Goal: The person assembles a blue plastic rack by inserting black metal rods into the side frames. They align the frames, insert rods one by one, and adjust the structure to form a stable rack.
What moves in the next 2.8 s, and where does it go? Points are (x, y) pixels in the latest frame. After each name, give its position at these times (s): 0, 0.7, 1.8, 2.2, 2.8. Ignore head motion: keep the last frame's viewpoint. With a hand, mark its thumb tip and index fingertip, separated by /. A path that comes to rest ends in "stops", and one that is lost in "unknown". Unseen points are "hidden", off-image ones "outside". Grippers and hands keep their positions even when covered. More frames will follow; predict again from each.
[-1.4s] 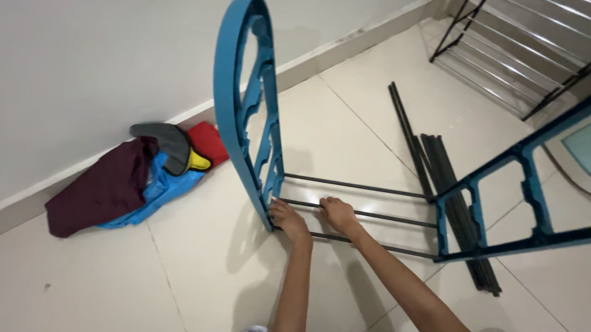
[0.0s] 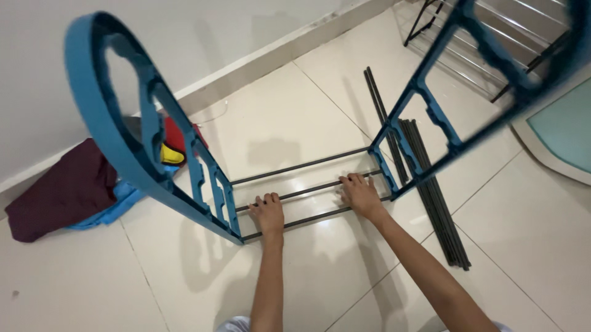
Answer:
left hand: (273, 203)/(270, 195) (319, 223)/(307, 193) (370, 221)/(368, 197) (420, 216)/(421, 195) (416, 194)/(411, 174)
right hand: (342, 195)/(342, 178) (359, 210)/(362, 186) (399, 222)/(403, 198) (456, 220)/(466, 199) (427, 217)/(440, 195)

